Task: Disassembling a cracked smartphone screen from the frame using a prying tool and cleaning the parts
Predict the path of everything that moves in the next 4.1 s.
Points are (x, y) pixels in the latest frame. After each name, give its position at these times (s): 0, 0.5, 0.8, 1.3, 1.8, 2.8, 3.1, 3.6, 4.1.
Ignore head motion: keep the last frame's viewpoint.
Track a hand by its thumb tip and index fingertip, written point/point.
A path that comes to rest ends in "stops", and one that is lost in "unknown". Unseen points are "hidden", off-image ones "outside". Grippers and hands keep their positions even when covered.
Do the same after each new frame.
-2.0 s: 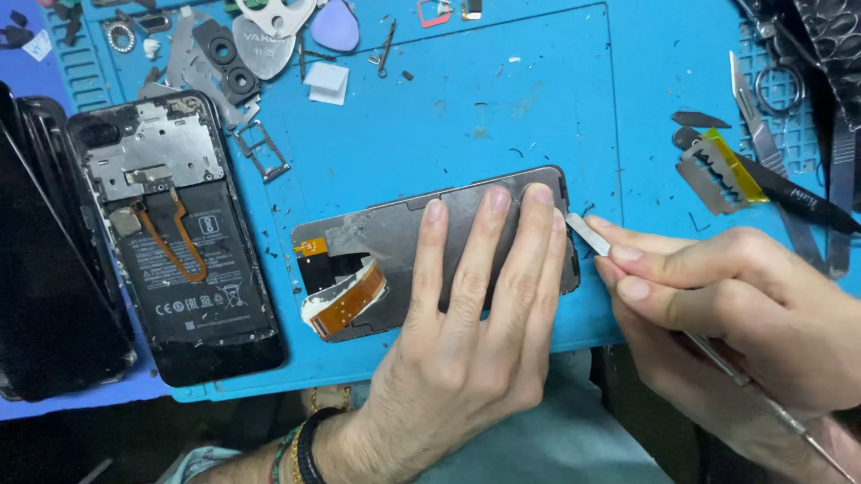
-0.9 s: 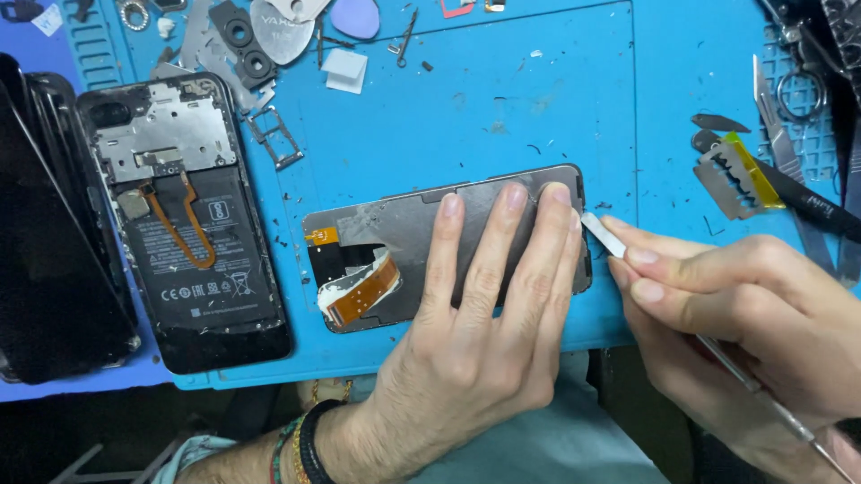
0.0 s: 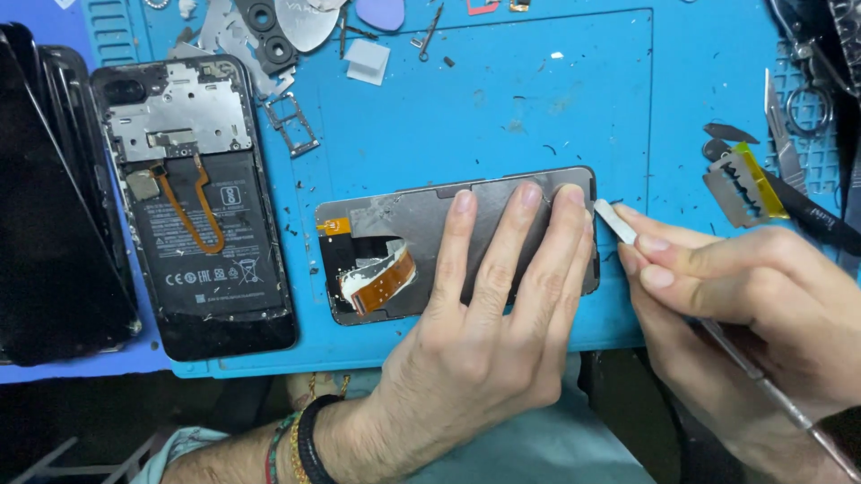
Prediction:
metal flat-blade prying tool: (718, 333) (715, 336) (715, 343) (721, 336) (712, 340) (721, 343) (720, 348) (724, 353) (722, 339)
left hand: (568, 307)/(590, 214) (567, 310)/(590, 209) (570, 307)/(589, 211) (574, 302)/(590, 214) (568, 306)/(586, 212) (588, 276)/(595, 213) (587, 279)/(596, 213) (584, 281)/(593, 214) (583, 287)/(593, 210)
right hand: (623, 263)/(651, 290) (625, 274)/(649, 287) (623, 281)/(641, 298) (619, 272)/(647, 288) (617, 279)/(637, 291) (610, 231)/(644, 265) (609, 234)/(647, 275) (615, 252)/(642, 266) (612, 234)/(640, 256)

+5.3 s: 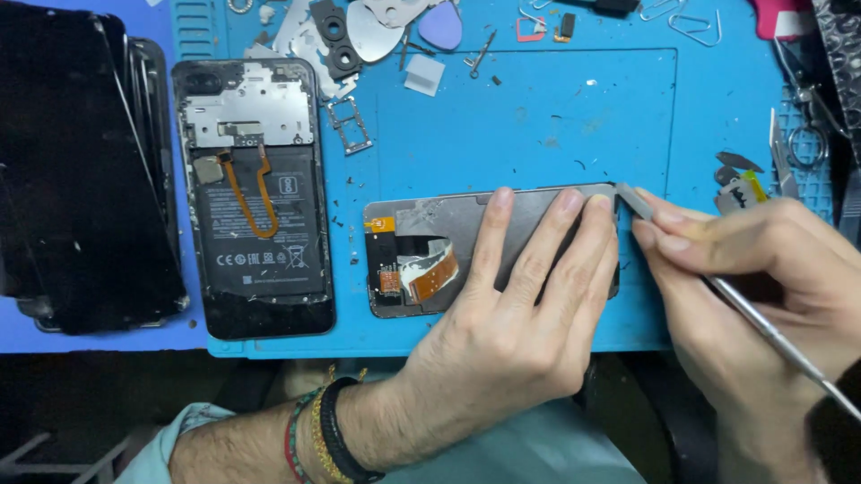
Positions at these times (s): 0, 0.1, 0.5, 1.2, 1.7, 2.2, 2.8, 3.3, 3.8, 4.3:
phone display panel with orange flex cable: (491, 250) (490, 253) (487, 258) (492, 292) (490, 284) (488, 273) (481, 264) stops
metal flat-blade prying tool: (747, 309) (752, 313) outside (794, 311) (774, 291) (818, 236) (792, 273) (744, 308) (709, 357) (717, 359)
left hand: (615, 282)/(615, 219) (605, 285)/(620, 223) (618, 296)/(610, 259) (589, 334)/(688, 283) (608, 337)/(626, 303) (606, 336)/(619, 279) (639, 383)/(612, 265) (607, 304)/(583, 288) (606, 308)/(591, 285) (607, 317)/(597, 283)
right hand: (639, 215)/(675, 254) (634, 210)/(665, 251) outside/(846, 275) (636, 307)/(667, 268) (704, 237)/(686, 258) (707, 220)/(720, 242) (701, 228)/(788, 248) (674, 247)/(659, 261) (652, 362)/(651, 294) (641, 307)/(628, 284)

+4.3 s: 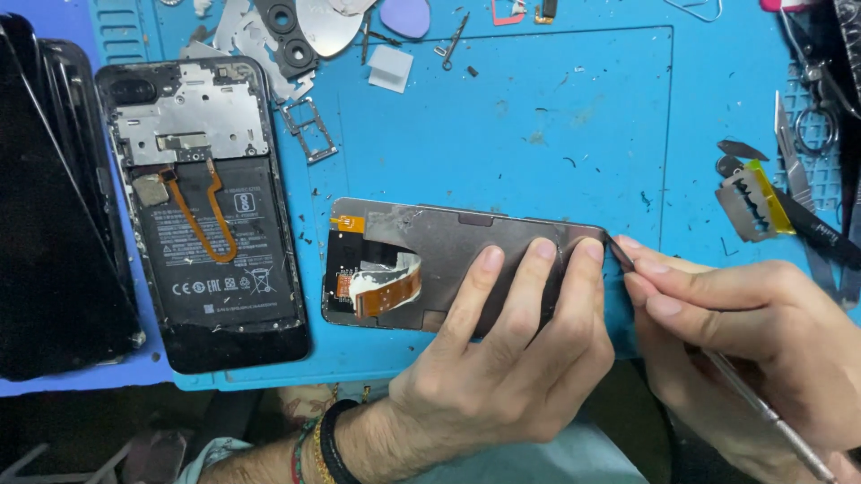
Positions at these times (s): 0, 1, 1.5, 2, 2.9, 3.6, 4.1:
metal flat-blade prying tool: (720, 362) (744, 341) (790, 278) (770, 255) (757, 263) (773, 260) (774, 264)
right hand: (638, 307)/(623, 283) (660, 271)/(652, 310) (683, 247)/(733, 264) (683, 219)/(738, 240) (660, 213)/(696, 257) (668, 219)/(729, 246) (672, 224)/(734, 248)

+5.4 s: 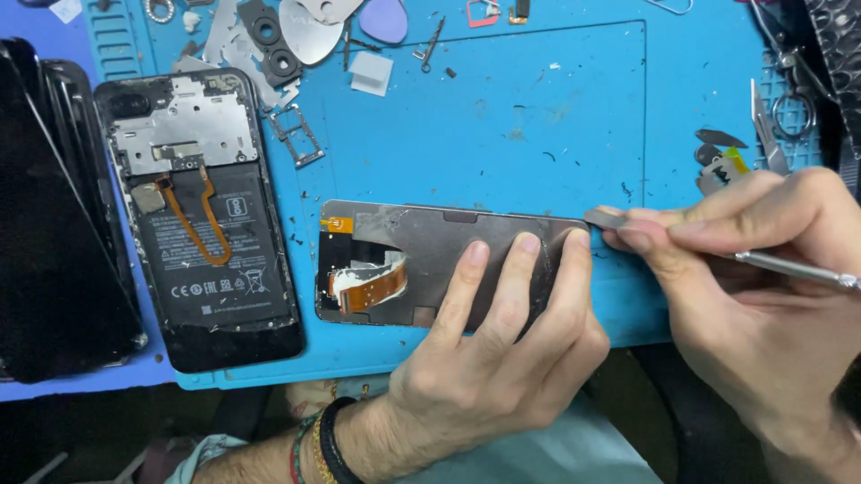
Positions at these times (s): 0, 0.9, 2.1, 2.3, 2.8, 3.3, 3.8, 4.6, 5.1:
phone display panel with orange flex cable: (451, 270) (450, 270) (459, 255) (481, 236) (457, 222) (445, 219) (438, 220) (440, 222) (445, 224)
metal flat-blade prying tool: (740, 255) (743, 242) (774, 233) (797, 244) (768, 268) (743, 271) (729, 292) (733, 272) (735, 284)
left hand: (596, 326)/(574, 289) (590, 324)/(573, 284) (591, 337)/(593, 289) (608, 331)/(609, 294) (595, 284)/(597, 270) (580, 304)/(586, 262) (577, 292)/(579, 261) (577, 303)/(585, 264) (578, 313)/(589, 263)
right hand: (626, 222)/(696, 236) (636, 218)/(707, 227) (693, 195)/(720, 213) (712, 209)/(766, 219) (671, 255)/(736, 251) (651, 257)/(710, 264) (646, 264)/(669, 298) (631, 247)/(703, 268) (636, 258)/(707, 279)

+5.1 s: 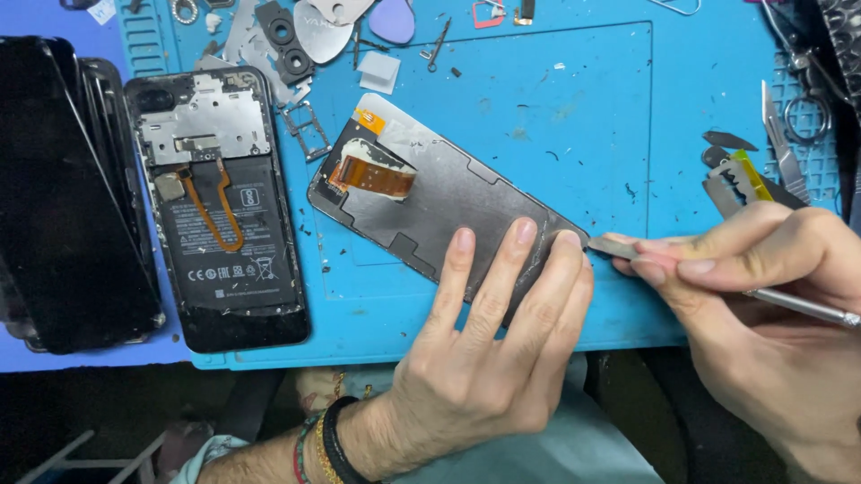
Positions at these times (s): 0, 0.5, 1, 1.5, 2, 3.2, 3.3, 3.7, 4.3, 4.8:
metal flat-blade prying tool: (739, 289) (750, 280) (744, 282) (740, 291) (743, 280) (738, 290) (733, 274) (735, 278) (705, 254) (687, 240)
left hand: (575, 311)/(588, 263) (585, 307)/(589, 264) (584, 302)/(588, 266) (576, 310)/(586, 266) (586, 296)/(587, 267) (579, 305)/(586, 263) (578, 306)/(585, 264) (577, 312)/(588, 263) (563, 313)/(579, 259) (563, 301)/(571, 261)
right hand: (639, 260)/(710, 283) (645, 251)/(716, 275) (645, 254)/(710, 274) (640, 258)/(705, 290) (645, 253)/(708, 274) (635, 258)/(692, 296) (625, 243)/(688, 278) (631, 259)/(622, 223) (591, 235)/(642, 261) (582, 223)/(647, 259)

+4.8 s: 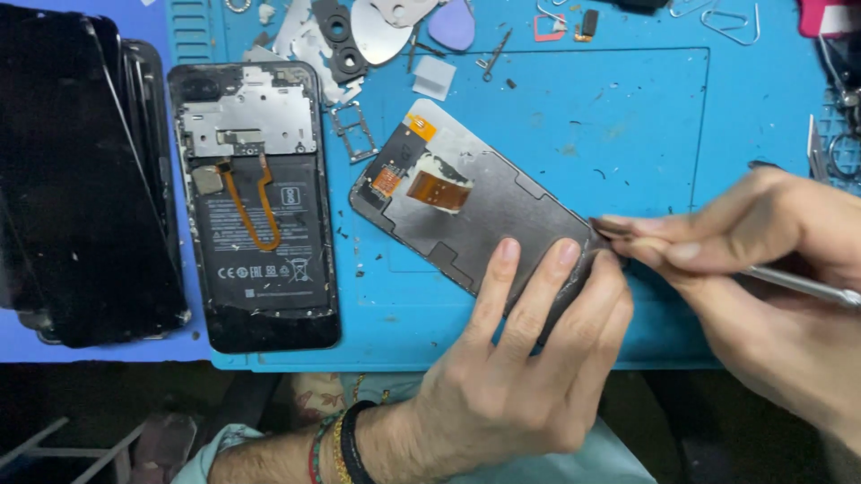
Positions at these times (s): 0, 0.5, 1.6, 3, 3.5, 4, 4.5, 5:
phone display panel with orange flex cable: (486, 234) (485, 233) (487, 233) (492, 223) (492, 224) (493, 227) (500, 227) (502, 226)
metal flat-blade prying tool: (744, 269) (754, 273) (739, 256) (741, 226) (741, 241) (746, 238) (753, 238) (776, 253)
left hand: (616, 323)/(620, 282) (618, 314)/(616, 277) (616, 335)/(624, 281) (561, 330)/(590, 249) (557, 323)/(591, 247) (562, 326)/(592, 250) (570, 323)/(599, 251) (576, 320)/(605, 251)
right hand: (631, 243)/(699, 285) (652, 254)/(712, 286) (620, 230)/(686, 263) (640, 216)/(705, 222) (630, 215)/(707, 248) (631, 216)/(706, 249) (632, 225)/(703, 246) (653, 242)/(723, 268)

